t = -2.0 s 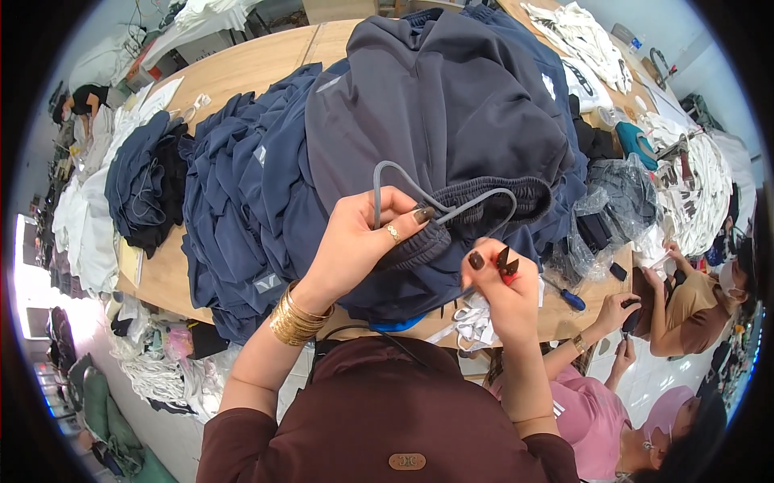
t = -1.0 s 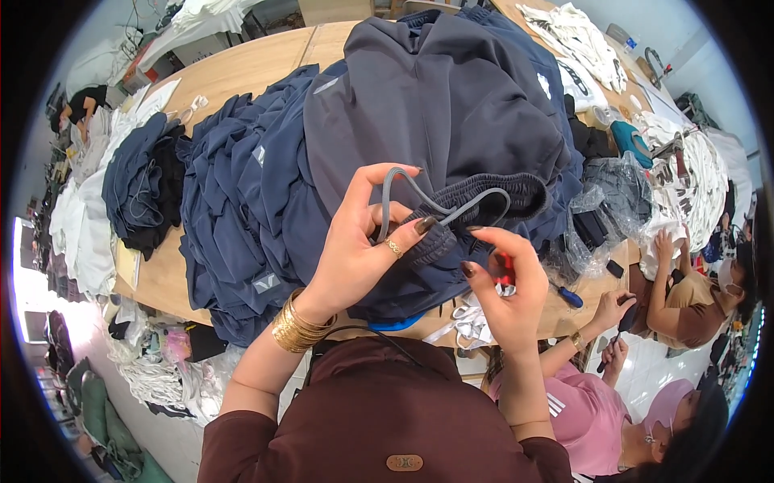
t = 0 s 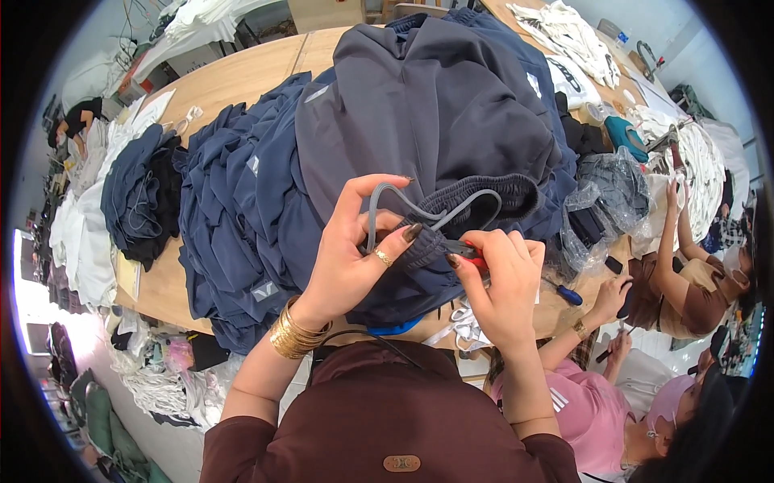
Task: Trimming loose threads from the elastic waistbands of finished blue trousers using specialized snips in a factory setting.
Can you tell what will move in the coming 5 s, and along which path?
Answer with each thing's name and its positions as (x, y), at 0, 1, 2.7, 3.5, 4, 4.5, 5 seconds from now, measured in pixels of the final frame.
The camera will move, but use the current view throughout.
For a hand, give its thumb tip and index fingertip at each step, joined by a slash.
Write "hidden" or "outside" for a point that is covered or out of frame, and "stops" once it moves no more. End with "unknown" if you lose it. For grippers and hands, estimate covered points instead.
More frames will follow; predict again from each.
dark grey drawstring trousers: (426, 142) (424, 144) (425, 147) (409, 163) (415, 121) (409, 117) (407, 136)
red thread snips: (469, 257) (490, 262) (503, 241) (603, 191) (550, 76) (493, 179) (504, 253)
left hand: (406, 234)/(398, 183) (405, 231)/(394, 181) (404, 239)/(396, 168) (262, 180)/(287, 179) (317, 51)/(316, 34) (333, 179)/(335, 165) (326, 228)/(321, 228)
right hand: (456, 260)/(468, 244) (435, 266)/(454, 230) (474, 240)/(491, 220) (569, 183)/(563, 187) (530, 64)/(540, 54) (497, 176)/(485, 157) (491, 228)/(499, 231)

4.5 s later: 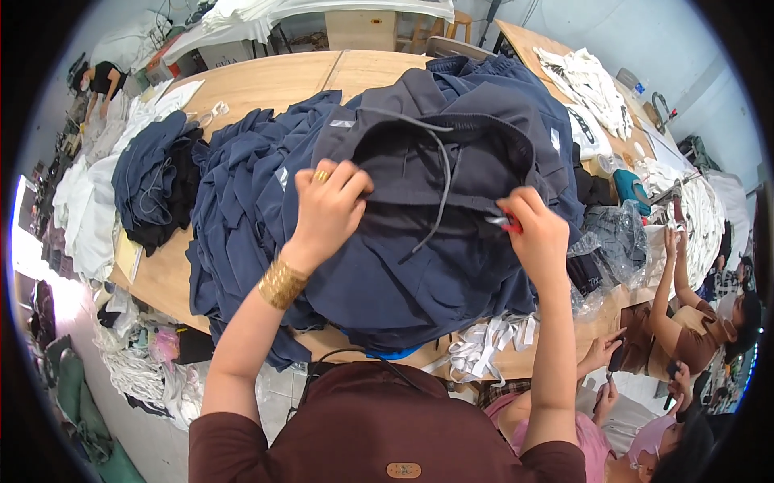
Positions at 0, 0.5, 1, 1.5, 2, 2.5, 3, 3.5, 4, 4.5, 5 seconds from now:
dark grey drawstring trousers: (441, 157) (435, 174) (438, 179) (442, 185) (441, 188) (383, 197) (329, 215) (343, 221) (351, 224) (394, 230) (423, 217)
red thread snips: (508, 223) (510, 291) (508, 310) (503, 295) (480, 304) (403, 328) (342, 345) (351, 351) (358, 357) (368, 315) (379, 283)
left hand: (361, 203)/(366, 191) (346, 248)/(343, 248) (421, 254)/(442, 256) (429, 264)/(443, 267) (428, 272)/(436, 260) (350, 296)/(360, 274) (286, 294)/(310, 277) (306, 303)/(332, 293) (312, 303)/(337, 294) (324, 297)/(346, 271) (326, 287)/(336, 257)
right hand: (512, 221)/(504, 202) (500, 267)/(508, 271) (493, 280)/(505, 286) (476, 302)/(498, 271) (459, 301)/(476, 287) (382, 325)/(398, 311) (326, 330)/(342, 326) (335, 336)/(350, 333) (342, 341)/(358, 338) (359, 309)/(375, 305) (390, 280)/(396, 271)

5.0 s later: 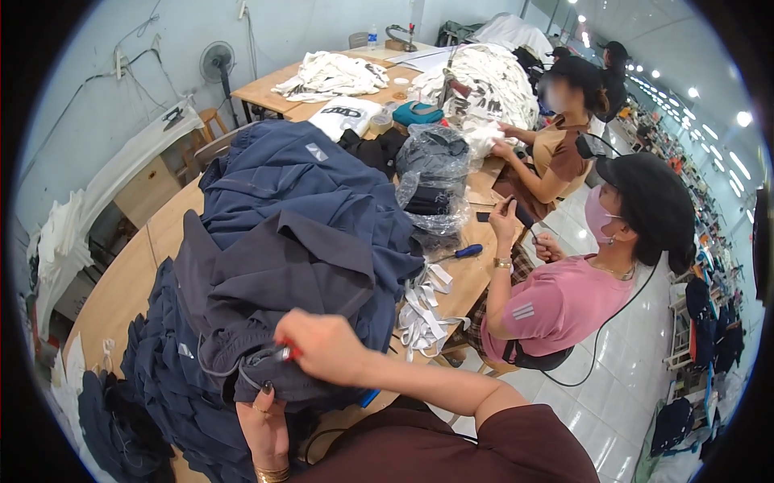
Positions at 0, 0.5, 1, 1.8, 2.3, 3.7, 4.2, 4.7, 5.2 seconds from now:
dark grey drawstring trousers: (272, 290) (272, 290) (262, 300) (244, 316) (271, 307) (242, 326) (245, 323) (247, 327) (237, 330)
red thread snips: (287, 353) (287, 375) (309, 323) (316, 367) (307, 371) (349, 334) (338, 332) (353, 333) (315, 383)
left hand: (267, 388)/(255, 366) (265, 390)/(252, 368) (278, 384)/(269, 365) (276, 390)/(275, 368) (249, 389)/(254, 380) (245, 390)/(259, 372) (220, 403)/(230, 380) (257, 398)/(260, 379) (243, 392)/(260, 373)
right hand: (292, 345)/(286, 336) (280, 372)/(271, 363) (302, 326)/(295, 315) (300, 372)/(302, 362) (292, 376)/(282, 353) (323, 345)/(314, 330) (319, 339)/(320, 345) (326, 335)/(326, 332) (297, 392)/(282, 386)

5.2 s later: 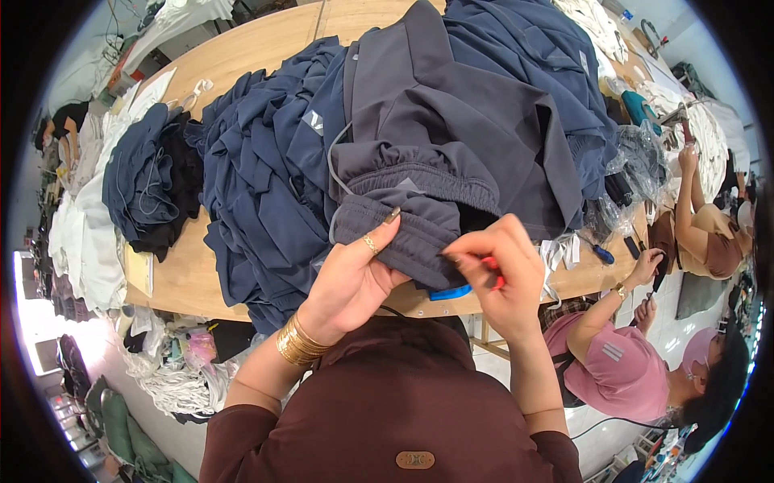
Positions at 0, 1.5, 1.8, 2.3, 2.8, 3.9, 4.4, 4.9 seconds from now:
dark grey drawstring trousers: (445, 145) (451, 166) (453, 163) (456, 152) (454, 156) (461, 159) (465, 160) (468, 161)
red thread snips: (493, 270) (585, 218) (585, 217) (532, 201) (515, 242) (538, 262) (527, 277) (529, 279)
left hand: (381, 213)/(415, 205) (362, 186)/(377, 190) (359, 176)/(376, 181) (465, 253)/(475, 205) (447, 260)/(438, 246) (474, 268)/(462, 252) (479, 273)/(467, 253) (475, 269)/(468, 249)
right hand: (457, 261)/(455, 245) (563, 215)/(559, 219) (562, 217)/(558, 221) (526, 203)/(508, 191) (495, 227)/(497, 213) (509, 255)/(531, 233) (501, 272)/(522, 264) (502, 273)/(521, 264)

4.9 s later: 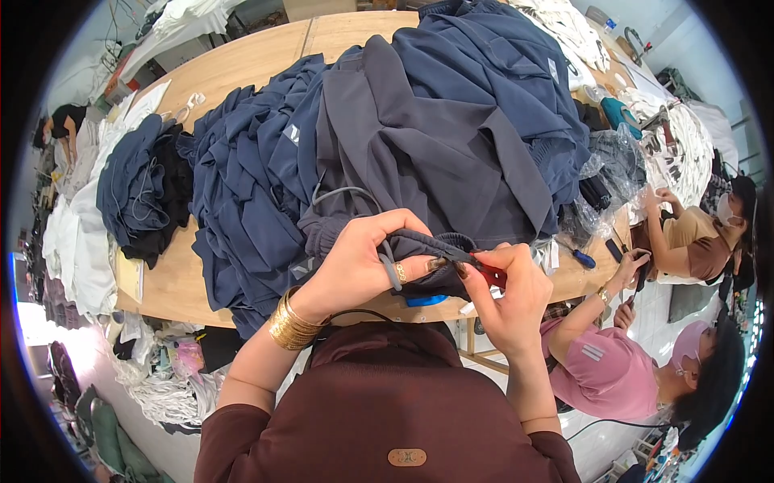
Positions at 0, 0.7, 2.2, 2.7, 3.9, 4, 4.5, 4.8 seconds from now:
dark grey drawstring trousers: (421, 163) (418, 163) (415, 163) (415, 164) (410, 176) (411, 176) (408, 182) (411, 188)
red thread snips: (487, 273) (498, 269) (540, 244) (559, 235) (543, 245) (523, 259) (442, 268) (580, 205)
left hand: (431, 264)/(425, 245) (429, 267)/(422, 250) (424, 264)/(414, 246) (417, 252)/(414, 244) (369, 255)/(376, 235) (374, 261)/(378, 237) (374, 261)/(378, 236) (328, 216)/(342, 159)
right hand: (460, 268)/(479, 259) (468, 251)/(483, 245) (520, 220)/(522, 217) (522, 220)/(527, 206) (507, 250)/(508, 233) (494, 268)/(483, 237) (404, 281)/(407, 235) (523, 214)/(530, 184)

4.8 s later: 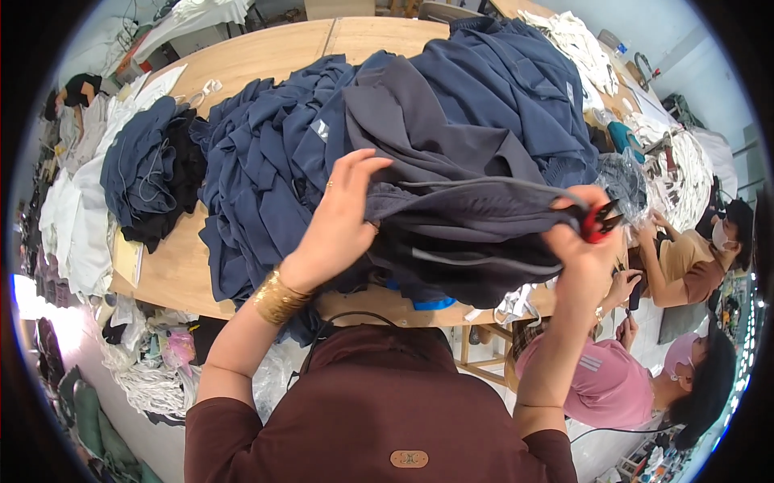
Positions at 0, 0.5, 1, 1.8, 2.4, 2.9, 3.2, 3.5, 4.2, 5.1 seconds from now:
dark grey drawstring trousers: (453, 193) (427, 193) (428, 206) (371, 186) (360, 186) (261, 189) (269, 226) (248, 232) (237, 231) (247, 237)
red thread snips: (600, 221) (578, 192) (541, 128) (651, 169) (654, 164) (642, 84) (431, 61) (336, 163) (256, 249) (268, 237)
left hand: (364, 212)/(388, 158) (337, 171)/(361, 167) (359, 191)/(392, 158) (231, 142)/(259, 111) (233, 150)/(266, 120) (173, 185)/(199, 154) (217, 235)/(231, 222) (216, 226)/(230, 219) (217, 248)/(232, 234) (230, 271)/(240, 257)
right hand: (550, 225)/(559, 200) (550, 208)/(555, 174) (489, 163)/(478, 143) (652, 174)/(646, 156) (636, 178)/(640, 125) (572, 80)/(586, 18) (407, 79)/(393, 59) (317, 167)/(306, 148) (250, 256)/(252, 239) (257, 265)/(241, 230)

